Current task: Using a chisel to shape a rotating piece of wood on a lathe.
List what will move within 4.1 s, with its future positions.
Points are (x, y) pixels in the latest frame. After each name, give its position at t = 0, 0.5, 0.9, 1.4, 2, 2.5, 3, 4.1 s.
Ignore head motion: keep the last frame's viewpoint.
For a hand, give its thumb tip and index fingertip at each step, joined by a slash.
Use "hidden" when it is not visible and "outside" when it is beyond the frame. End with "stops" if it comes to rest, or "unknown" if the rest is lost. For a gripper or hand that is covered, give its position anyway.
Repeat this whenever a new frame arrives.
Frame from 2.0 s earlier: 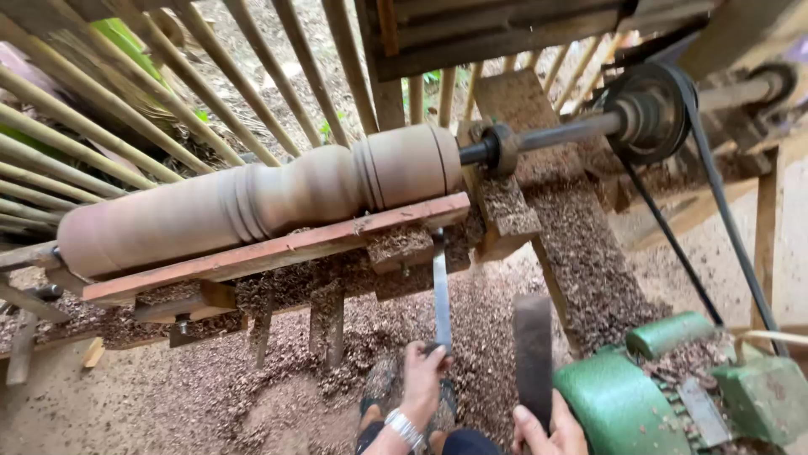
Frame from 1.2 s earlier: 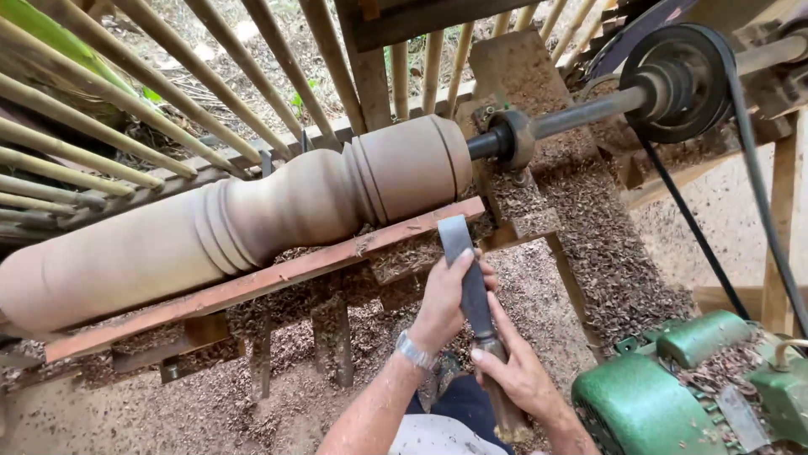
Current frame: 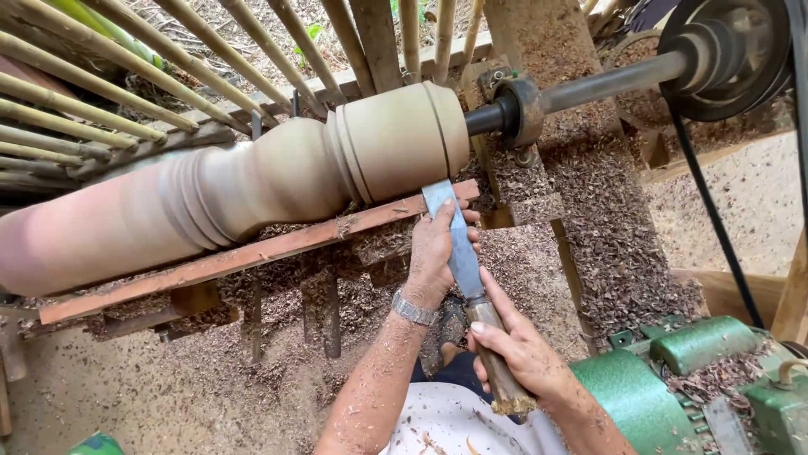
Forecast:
wide flat chisel with wooden handle: (475, 296) (476, 294) (475, 291) (472, 292) (471, 293) (463, 296) (398, 316) (372, 330)
left hand: (448, 201)/(463, 206) (447, 198)/(464, 205) (448, 201)/(462, 204) (447, 199)/(460, 204) (445, 200)/(461, 205) (436, 199)/(451, 207) (335, 278)/(354, 277) (341, 244)/(358, 244)
right hand: (476, 330)/(485, 273) (480, 327)/(487, 266) (477, 326)/(483, 267) (474, 323)/(481, 266) (470, 322)/(481, 268) (464, 328)/(472, 271) (435, 369)/(420, 322) (367, 364)/(380, 303)

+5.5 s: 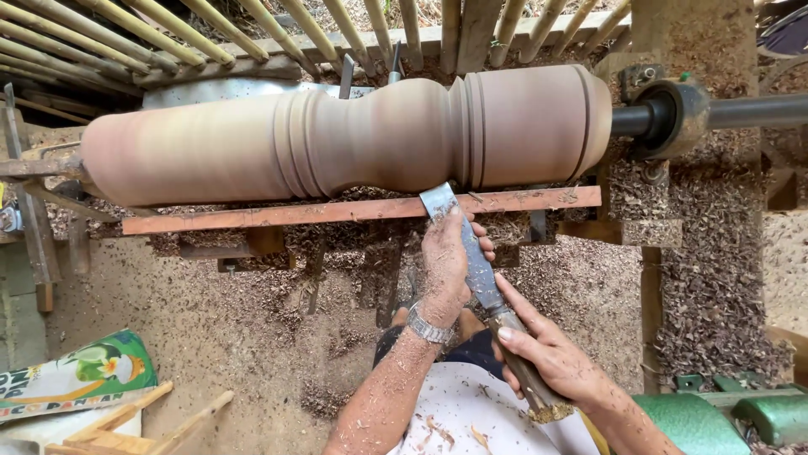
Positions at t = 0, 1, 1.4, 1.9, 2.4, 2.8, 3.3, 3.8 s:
wide flat chisel with wooden handle: (490, 301) (503, 292) (509, 288) (513, 283) (520, 277) stops
left hand: (455, 209)/(469, 219) (452, 208)/(468, 216) (455, 204)/(471, 216) (457, 205)/(473, 215) (457, 199)/(476, 211) (459, 198)/(484, 213) stops
right hand: (504, 332)/(498, 277) (522, 318)/(506, 264) (528, 314)/(510, 262) (529, 308)/(516, 259) (543, 300)/(517, 251) stops

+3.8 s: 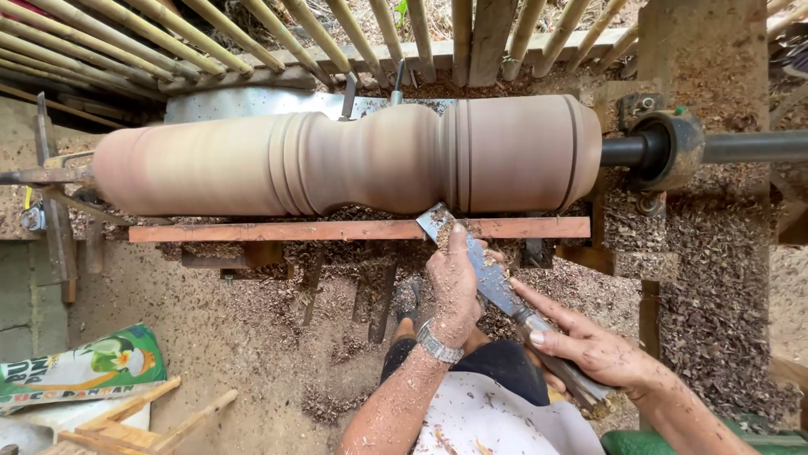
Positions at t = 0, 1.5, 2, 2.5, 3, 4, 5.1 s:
wide flat chisel with wooden handle: (513, 307) (494, 325) (481, 331) (469, 335) (458, 340) (433, 342) (416, 342)
left hand: (456, 227)/(480, 243) (458, 234)/(481, 239) (455, 238)/(473, 241) (456, 241)/(470, 244) (451, 240)/(468, 245) (443, 244)/(461, 246) (434, 243)/(453, 243)
right hand: (533, 334)/(515, 282) (506, 355)/(503, 301) (483, 360)/(492, 307) (472, 368)/(487, 311) (453, 365)/(479, 316) (424, 369)/(457, 323) (402, 363)/(442, 321)

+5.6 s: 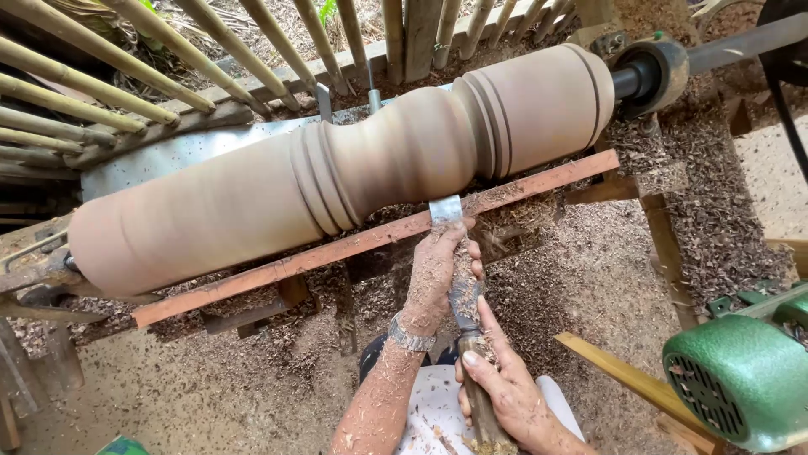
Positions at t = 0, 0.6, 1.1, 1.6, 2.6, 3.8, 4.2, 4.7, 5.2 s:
wide flat chisel with wooden handle: (468, 326) (457, 326) (451, 329) (449, 330) (434, 332) (432, 324) (436, 321) (445, 322) (456, 320)
left hand: (459, 226)/(473, 224) (457, 227)/(470, 223) (449, 229)/(463, 228) (448, 232)/(462, 231) (437, 232)/(455, 232) (440, 227)/(457, 231) (442, 225)/(458, 229) (446, 225)/(464, 228) (453, 223)/(469, 225)
right hand: (466, 352)/(482, 301) (451, 351)/(472, 299) (446, 357)/(466, 301) (443, 355)/(465, 303) (428, 360)/(452, 306) (424, 347)/(452, 299) (430, 343)/(454, 295) (438, 346)/(461, 293) (451, 346)/(469, 295)

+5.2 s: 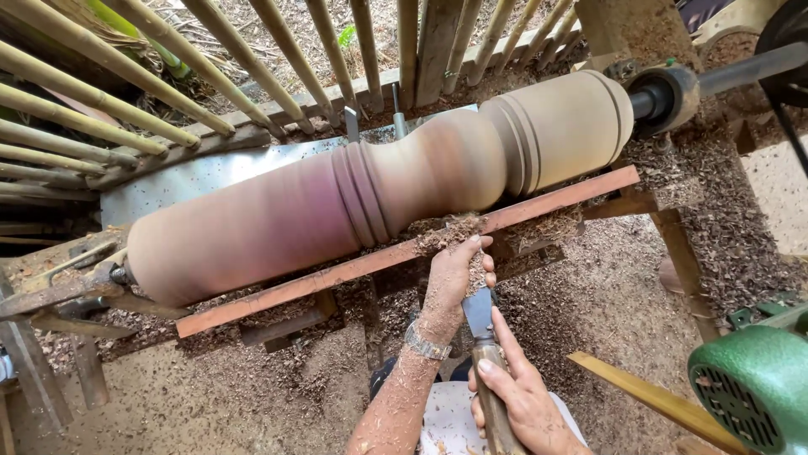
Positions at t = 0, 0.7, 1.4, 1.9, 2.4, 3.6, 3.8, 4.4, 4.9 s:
wide flat chisel with wooden handle: (482, 335) (499, 333) (474, 338) (423, 359) (412, 360) stops
left hand: (475, 240)/(490, 242) (485, 237)/(497, 235) (435, 316)/(444, 300) (388, 268)/(407, 262) (383, 261)/(402, 261) (390, 257)/(408, 260) stops
right hand: (481, 360)/(493, 309) (503, 359)/(507, 309) (505, 389)/(494, 342) (429, 393)/(429, 329) (414, 389)/(422, 331) stops

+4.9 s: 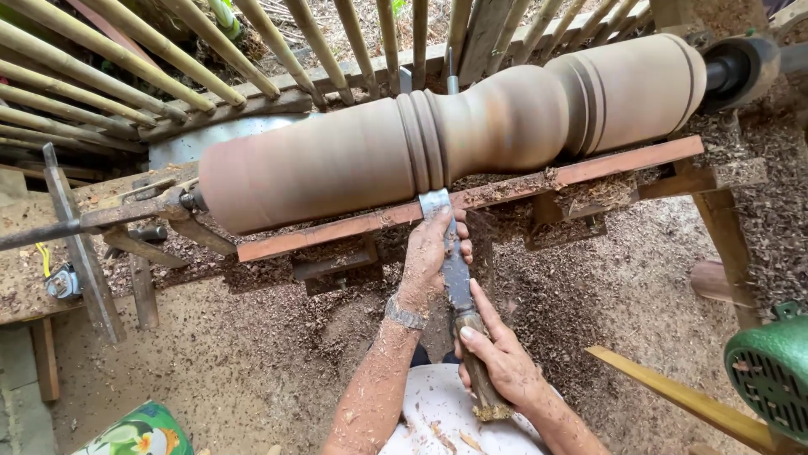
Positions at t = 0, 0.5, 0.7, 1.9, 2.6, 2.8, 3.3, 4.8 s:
wide flat chisel with wooden handle: (462, 305) (467, 304) (469, 304) (484, 296) (491, 294) (494, 291) (506, 286) (529, 271)
right hand: (465, 332)/(474, 282) (473, 330)/(478, 280) (474, 329)/(478, 280) (498, 322)/(487, 273) (508, 318)/(494, 269) (512, 314)/(495, 266) (524, 307)/(506, 262) (551, 285)/(516, 244)

